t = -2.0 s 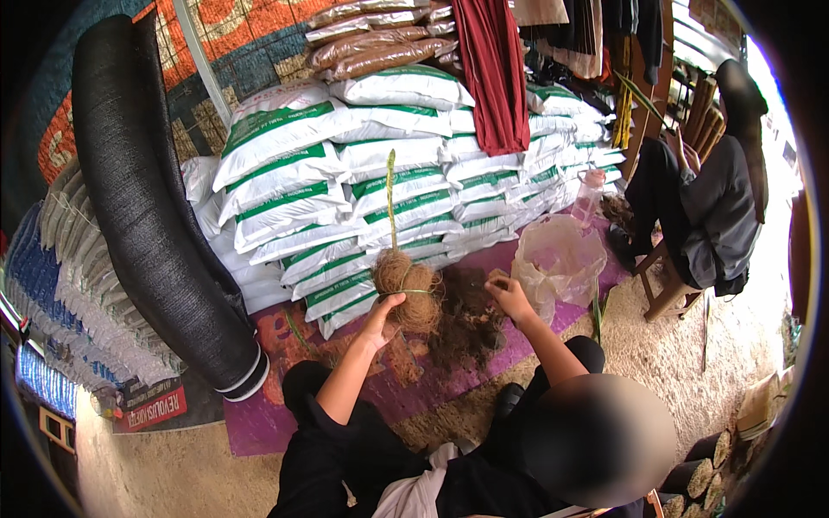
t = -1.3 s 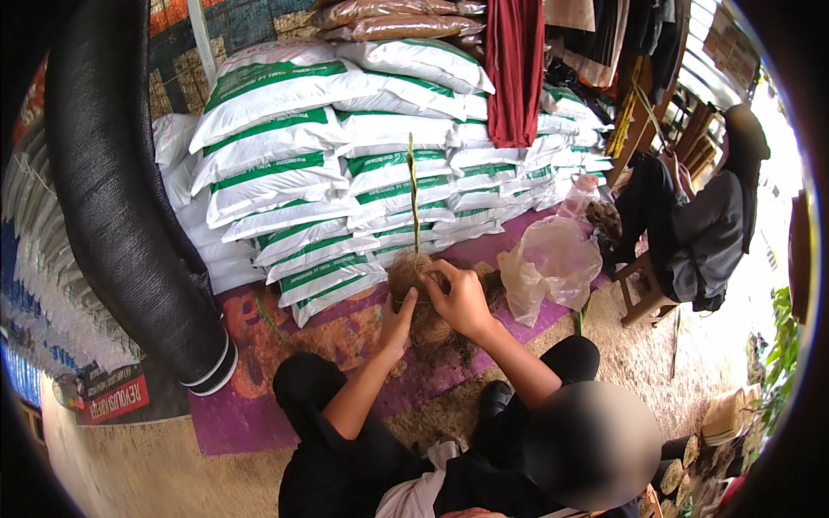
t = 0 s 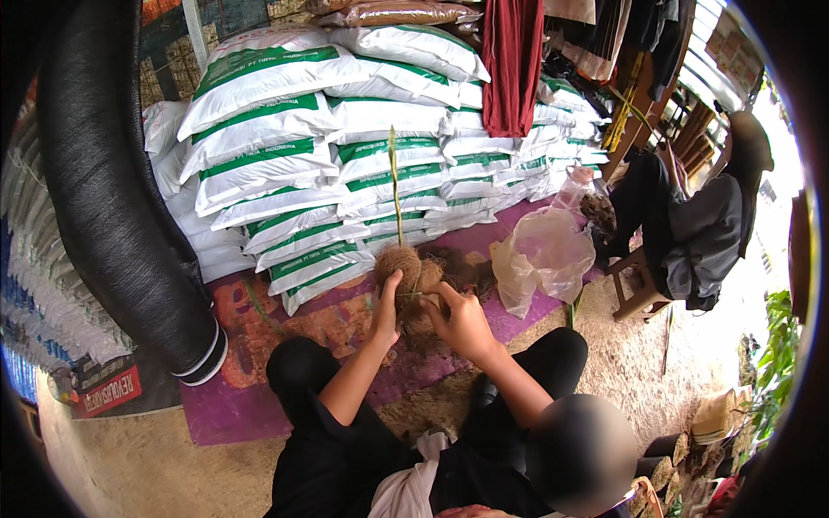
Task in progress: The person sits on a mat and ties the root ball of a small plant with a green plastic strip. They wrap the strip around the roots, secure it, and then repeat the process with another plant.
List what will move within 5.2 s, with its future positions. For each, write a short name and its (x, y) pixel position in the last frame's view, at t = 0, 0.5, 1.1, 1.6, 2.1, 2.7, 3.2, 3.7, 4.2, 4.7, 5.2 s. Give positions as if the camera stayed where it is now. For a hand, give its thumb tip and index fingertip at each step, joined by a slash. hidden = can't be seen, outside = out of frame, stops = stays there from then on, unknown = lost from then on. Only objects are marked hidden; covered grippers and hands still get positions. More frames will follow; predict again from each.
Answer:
small plant with coir-wrapped root ball: (409, 278) (402, 273) (409, 277) (426, 301) (435, 314) (429, 313) (429, 313) (437, 304) (430, 304) (416, 315) (419, 336)
thin green plastic strip: (416, 294) (413, 285) (412, 288) (422, 315) (434, 332) (418, 281) (411, 268) (435, 336) (435, 323) (423, 319) (418, 353)
left hand: (397, 273)/(405, 272) (379, 260)/(393, 258) (383, 260)/(402, 258) (399, 284)/(417, 282) (411, 300)/(421, 301) (409, 299)/(421, 302) (408, 299)/(415, 303) (423, 287)/(428, 291) (421, 286)/(424, 283) (392, 297)/(402, 294) (410, 318)/(409, 310)
right hand: (429, 305)/(431, 297) (451, 325)/(452, 328) (443, 338)/(441, 340) (438, 307)/(427, 304) (423, 250)/(429, 255) (406, 223)/(408, 227) (401, 221)/(401, 225) (414, 253)/(413, 248) (476, 229)/(482, 223) (480, 263)/(487, 249) (402, 284)/(397, 281)

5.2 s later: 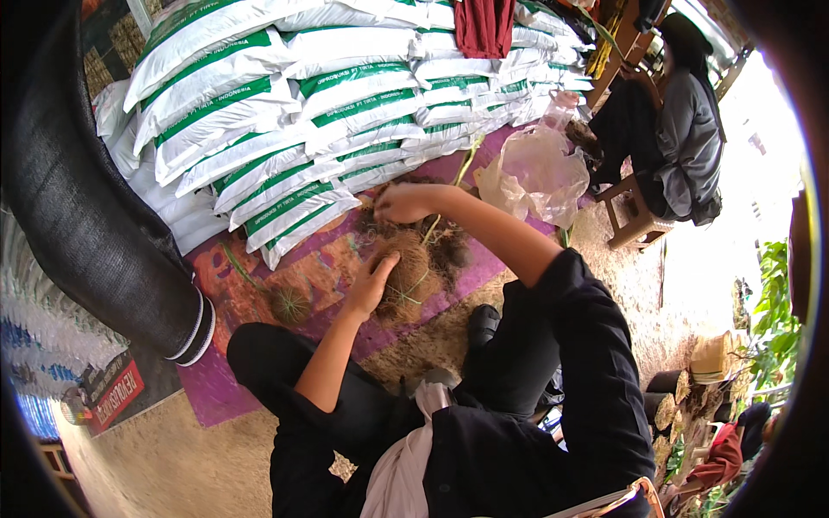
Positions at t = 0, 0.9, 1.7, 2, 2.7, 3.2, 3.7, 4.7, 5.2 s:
small plant with coir-wrapped root ball: (407, 272) (414, 264) (403, 226) (400, 224) (383, 215) (392, 230) (391, 232) (382, 222) (381, 218)
thin green plastic strip: (408, 291) (419, 287) (407, 245) (402, 227) (416, 220) (399, 235) (400, 241) (390, 240) (382, 233)
left hand: (394, 253)/(393, 245) (404, 248)/(401, 234) (380, 215)/(379, 212) (366, 213)/(379, 212) (351, 203)/(357, 206) (363, 213)/(358, 216) stops
right hand: (382, 217)/(376, 215) (421, 216)/(430, 219) (410, 226)/(412, 222) (445, 262)/(446, 258) (561, 246)/(561, 246) (454, 230)/(454, 222) (420, 232)/(423, 224) (400, 244)/(403, 236) (391, 235)/(392, 223)

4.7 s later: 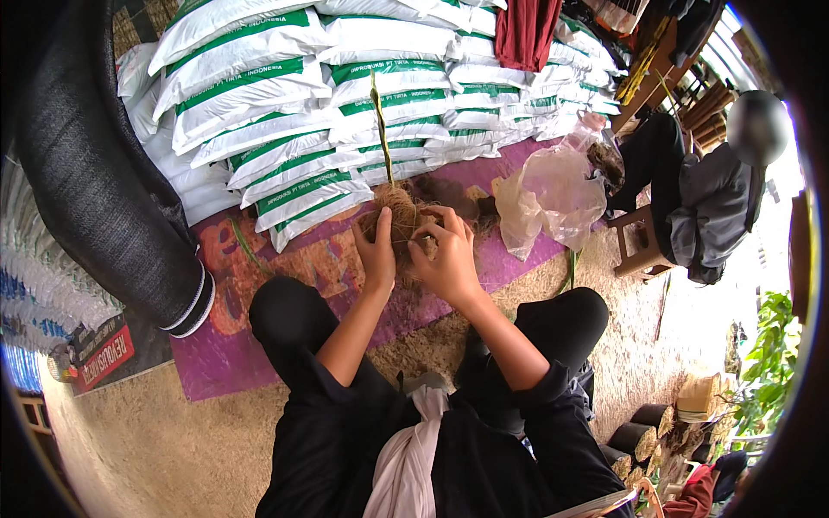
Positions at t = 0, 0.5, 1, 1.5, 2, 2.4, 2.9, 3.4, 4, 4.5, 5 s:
small plant with coir-wrapped root ball: (400, 220) (399, 217) (400, 216) (395, 223) (394, 221) (391, 220) (385, 216) (374, 214) (393, 221) (398, 256) (400, 262)
thin green plastic strip: (407, 241) (400, 233) (396, 230) (403, 231) (403, 229) (400, 225) (394, 225) (381, 221) (387, 226) (389, 267) (393, 283)
left hand: (383, 209)/(371, 208) (385, 212)/(377, 210) (377, 218)/(385, 210) (374, 207)/(362, 206) (370, 207)/(359, 201) (363, 208)/(356, 203) (359, 204)/(339, 206) (346, 199)/(342, 198) (354, 207)/(379, 199) (360, 235)/(386, 231) (364, 240)/(397, 235)
right hand: (416, 246)/(421, 238) (408, 236)/(412, 224) (406, 231)/(410, 221) (427, 206)/(440, 186) (460, 209)/(464, 194) (432, 219)/(433, 204) (431, 224)/(432, 225) (431, 259)/(431, 262) (414, 259)/(414, 262) (407, 252)/(399, 233) (411, 209)/(396, 190)

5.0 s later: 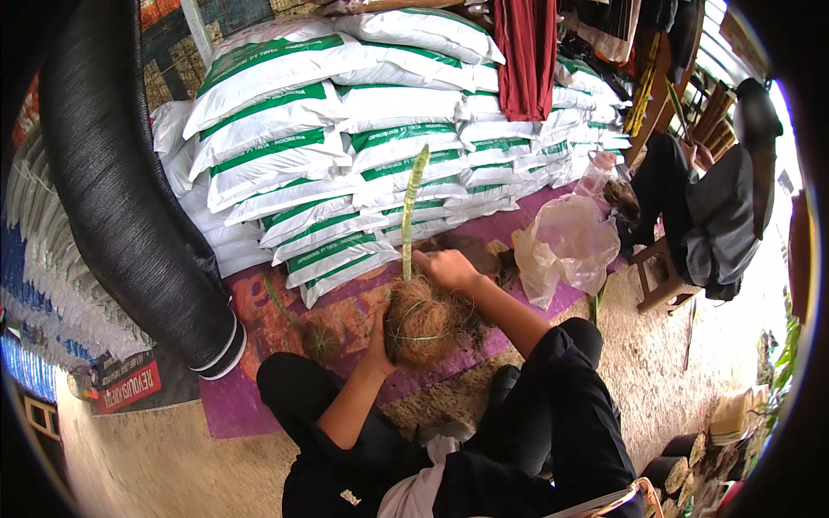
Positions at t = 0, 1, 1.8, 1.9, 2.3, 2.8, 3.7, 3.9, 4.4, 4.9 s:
small plant with coir-wrapped root ball: (418, 319) (442, 332) (429, 292) (422, 293) (425, 286) (416, 287) (411, 289) stops
thin green plastic strip: (414, 338) (437, 354) (427, 305) (427, 300) (431, 295) (436, 295) (415, 296) stops
left hand: (385, 299)/(416, 293) (429, 315)/(416, 303) (400, 276)/(399, 277) (397, 270)/(400, 279) (398, 262)/(403, 264) (390, 264)/(406, 264) (385, 267)/(398, 267) (379, 270)/(389, 271) stops
right hand: (429, 268)/(415, 252) (398, 303)/(422, 306) (422, 254)/(422, 248) (432, 260)/(432, 257) (438, 314)/(442, 321) (522, 333)/(524, 330) (432, 298)/(433, 291) (430, 297)/(431, 301) (421, 299)/(420, 295) (434, 309)/(438, 314)

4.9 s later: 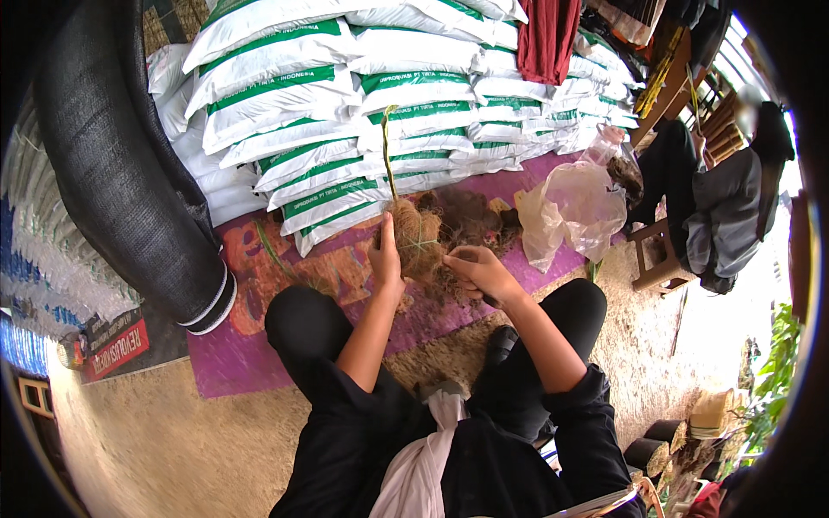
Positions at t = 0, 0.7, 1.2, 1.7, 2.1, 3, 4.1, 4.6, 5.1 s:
small plant with coir-wrapped root ball: (413, 238) (428, 243) (439, 237) (445, 261) (451, 279) (469, 279) stops
thin green plastic strip: (420, 243) (424, 244) (430, 246) (430, 281) (442, 302) hidden hidden hidden (462, 297)
left hand: (385, 214)/(395, 222) (397, 216)/(419, 218) (415, 222)/(430, 219) (425, 253)/(438, 252) (450, 278)/(444, 267) (473, 298)/(467, 271) (474, 299)/(465, 267) (473, 294)/(464, 264) (458, 260)/(444, 253)
right hand: (445, 257)/(448, 263) (464, 280)/(465, 287) (480, 288)/(480, 295) (450, 269)/(446, 248) (459, 222)/(457, 200) (442, 253)/(459, 262) (468, 241)/(464, 240) (475, 250)/(471, 251) (458, 228)/(451, 224)

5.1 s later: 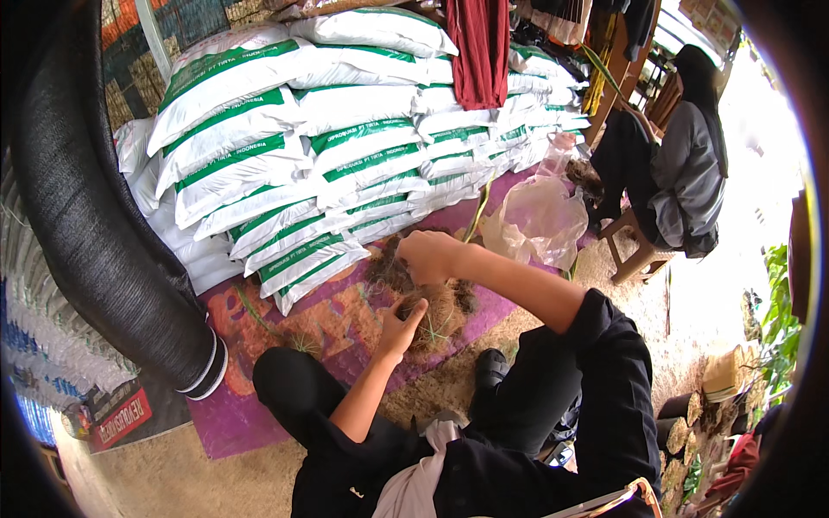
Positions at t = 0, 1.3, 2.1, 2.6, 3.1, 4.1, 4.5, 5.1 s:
small plant with coir-wrapped root ball: (434, 311) (416, 307) (396, 339) stops
thin green plastic strip: (433, 333) (425, 330) (408, 339) (399, 344) (399, 344) hidden hidden hidden
bundle of green plastic strips: hidden hidden (361, 285) (361, 285) (364, 278) (337, 206) (370, 239) (323, 272)
left hand: (424, 298)/(413, 293) (407, 303)/(399, 300) (357, 324)/(347, 329) (364, 300)/(351, 305) (366, 280)/(363, 285) (319, 202)/(327, 199) (360, 240)/(353, 231) (308, 261)/(310, 253)
right hand: (418, 270)/(412, 266) (422, 323)/(429, 285) (392, 344)/(409, 331) (411, 314)/(427, 301) (416, 290)/(421, 282) (404, 196)/(398, 197) (386, 245)/(386, 232) (420, 237)/(419, 237)

